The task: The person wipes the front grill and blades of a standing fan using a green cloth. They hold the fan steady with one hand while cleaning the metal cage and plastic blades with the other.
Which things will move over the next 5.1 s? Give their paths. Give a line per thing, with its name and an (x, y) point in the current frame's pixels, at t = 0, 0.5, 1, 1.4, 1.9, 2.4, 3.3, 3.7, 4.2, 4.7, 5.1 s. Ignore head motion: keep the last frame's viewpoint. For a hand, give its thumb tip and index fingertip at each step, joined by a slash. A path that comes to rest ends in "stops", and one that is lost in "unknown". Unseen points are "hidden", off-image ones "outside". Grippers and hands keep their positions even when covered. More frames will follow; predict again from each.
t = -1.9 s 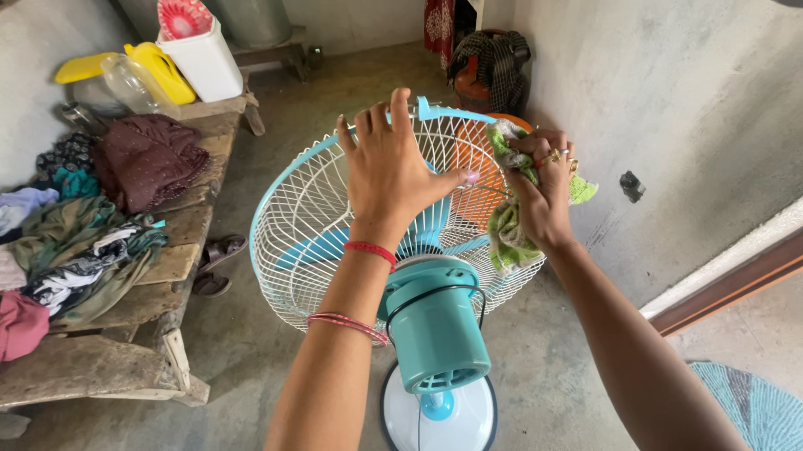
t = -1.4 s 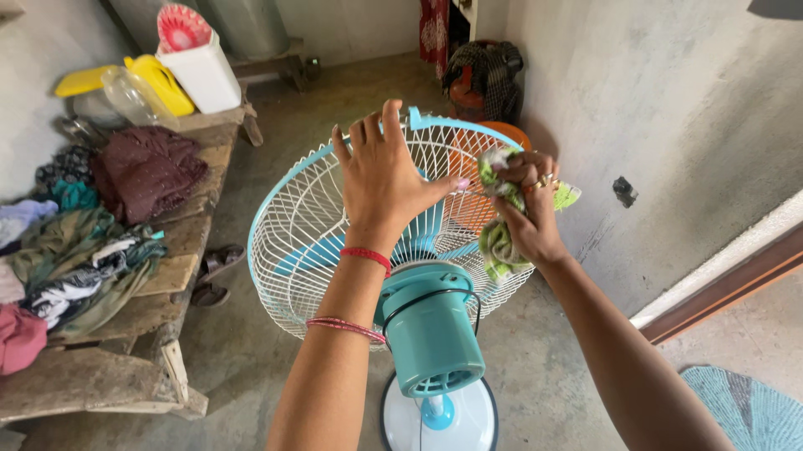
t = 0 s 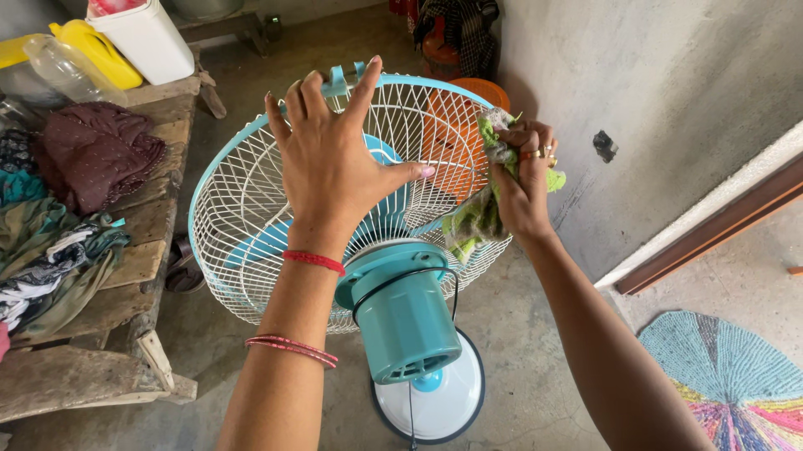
green and white cloth: (494, 188) (493, 230) (515, 201) (506, 206) (493, 221) (540, 189) (504, 221) (536, 266) (516, 227) (503, 244) (537, 264)
teal and white standing fan: (379, 246) (380, 256) (386, 248) (382, 244) (386, 245) (391, 245) (393, 243) (400, 246) stops
left hand: (428, 176)/(375, 61) (432, 182)/(375, 60) (445, 186)/(405, 74) (446, 181)/(403, 76) (443, 179)/(402, 72) (444, 197)/(417, 72) (449, 194)/(418, 72) (453, 202)/(419, 70) (457, 202)/(422, 75) (456, 199)/(424, 75) (461, 211)/(437, 72)
right hand: (493, 162)/(498, 143) (485, 201)/(484, 180) (513, 150)/(518, 119) (504, 170)/(513, 154) (490, 200)/(496, 176) (555, 148)/(559, 114) (504, 193)/(518, 180) (537, 227)/(538, 202) (529, 187)/(531, 173) (502, 217)/(517, 197) (550, 228)/(555, 198)

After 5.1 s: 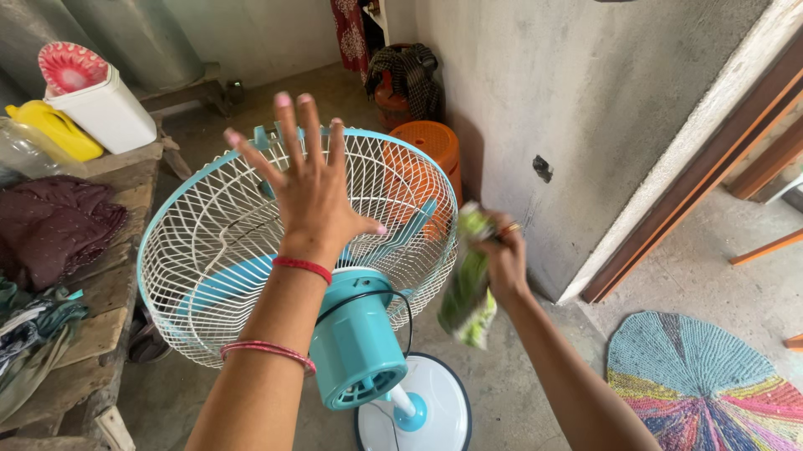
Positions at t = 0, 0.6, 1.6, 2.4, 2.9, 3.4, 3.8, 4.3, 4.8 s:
green and white cloth: (469, 276) (449, 260) (465, 256) (434, 276) (468, 272) (442, 283) (435, 301) (458, 282) (436, 293)
left hand: (384, 234)/(344, 120) (397, 229)/(379, 129) (404, 225)/(383, 128) (403, 224)/(379, 128) (405, 227)/(381, 131) (402, 226)/(381, 131) (402, 229)/(383, 135) (376, 250)/(399, 156) (363, 209)/(400, 155)
right hand: (476, 242)/(476, 215) (454, 226)/(454, 209) (477, 231)/(484, 201) (437, 266)/(445, 247) (484, 242)/(482, 222) (458, 246)/(459, 232) (447, 270)/(447, 255) (477, 253)/(472, 237) (450, 265)/(447, 254)

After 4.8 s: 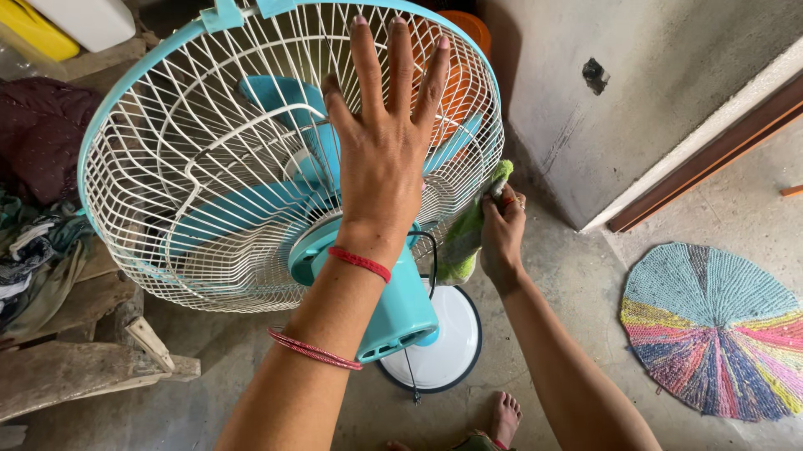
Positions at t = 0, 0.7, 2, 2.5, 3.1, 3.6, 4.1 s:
green and white cloth: (467, 231) (480, 272) (502, 217) (508, 210) (500, 230) (493, 243) (471, 260)
teal and white standing fan: (344, 218) (343, 228) (350, 218) (364, 231) (350, 229) (363, 252) (356, 281)
left hand: (384, 125)/(445, 38) (372, 125)/(447, 39) (436, 224)/(357, 140) (432, 224)/(369, 150) (423, 239)/(346, 170) (435, 278)/(409, 225) (436, 341)/(412, 292)
right hand: (486, 197)/(483, 183) (482, 239)/(478, 227) (516, 177)/(515, 158) (520, 187)/(533, 161) (512, 208)/(523, 193) (521, 219)/(544, 205) (492, 233)/(513, 217)

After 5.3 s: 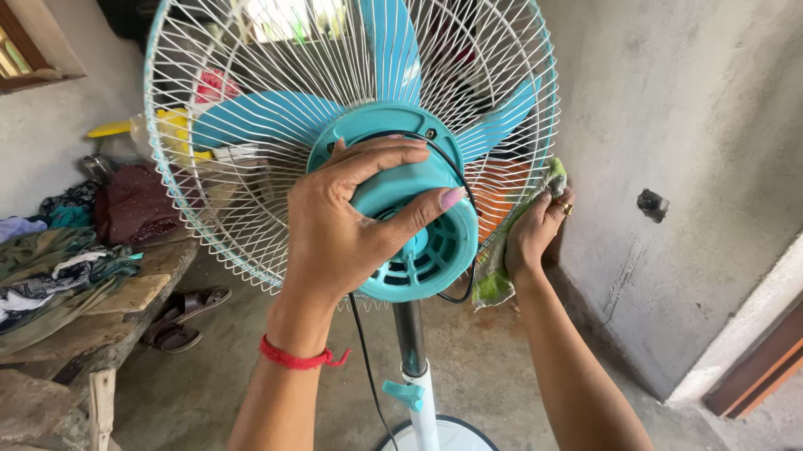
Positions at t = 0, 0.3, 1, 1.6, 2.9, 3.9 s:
green and white cloth: (507, 241) (539, 262) (526, 216) (508, 292) (482, 280) (456, 304)
left hand: (452, 204)/(422, 165) (440, 201)/(418, 167) (432, 197)/(420, 172) (308, 272)/(236, 249) (336, 300)/(326, 300) (340, 306)/(328, 304)
right hand: (546, 196)/(550, 182) (568, 210)/(570, 203) (537, 208)/(545, 197) (542, 258)/(550, 250) (514, 249)/(520, 243) (479, 281)/(487, 275)

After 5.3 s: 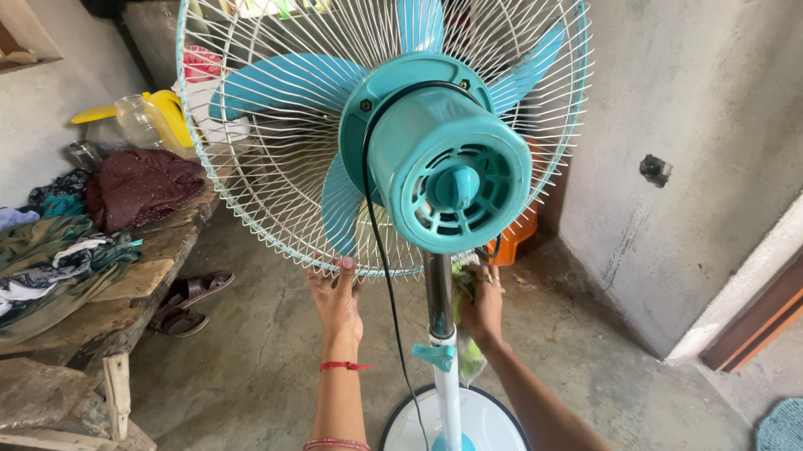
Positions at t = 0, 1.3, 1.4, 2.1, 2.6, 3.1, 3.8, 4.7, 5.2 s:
green and white cloth: (464, 313) (419, 317) (420, 325) (393, 280) (399, 275) (395, 285) (360, 272) (366, 311) (309, 279)
teal and white standing fan: (417, 128) (429, 131) (430, 128) (423, 130) (421, 134) (418, 133) (400, 138) (406, 141) (399, 140)
left hand: (353, 262)/(319, 251) (335, 257)/(289, 242) (336, 259)/(291, 241) (317, 250)/(289, 234) (303, 240)/(277, 227) (304, 241)/(277, 227) (248, 203)/(231, 178) (252, 201)/(247, 195) (249, 203)/(239, 196)
right hand: (471, 291)/(474, 268) (376, 296)/(399, 253) (377, 300)/(398, 263) (379, 297)/(388, 266) (376, 276)/(377, 254) (376, 297)/(368, 275) (344, 294)/(337, 261) (361, 336)/(341, 305) (321, 276)/(321, 230)

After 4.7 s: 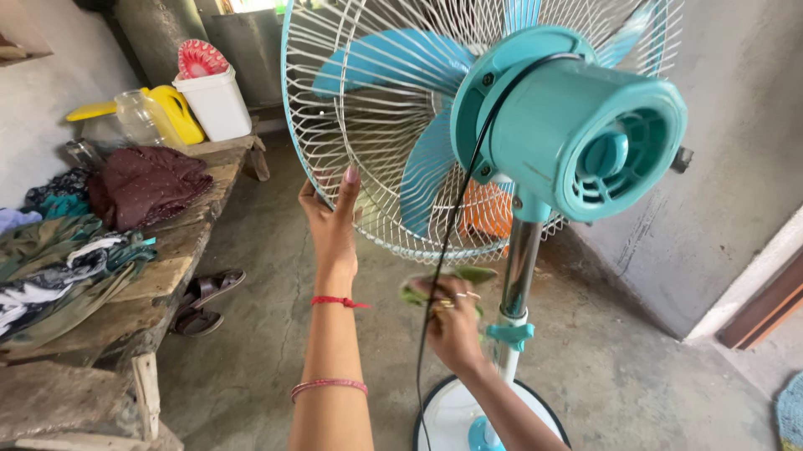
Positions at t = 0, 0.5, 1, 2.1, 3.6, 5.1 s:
green and white cloth: (445, 288) (418, 251) (417, 234) (406, 216) (395, 210) (387, 196)
left hand: (353, 175)/(326, 173) (351, 177)/(319, 174) (351, 177)/(321, 169) (291, 107)/(271, 103) (218, 68)/(238, 70) (239, 90)/(287, 66)
right hand: (440, 313)/(423, 283) (424, 249)/(437, 200) (407, 244)/(408, 212) (393, 208)/(396, 164) (399, 195)/(404, 140) (335, 218)/(306, 193)

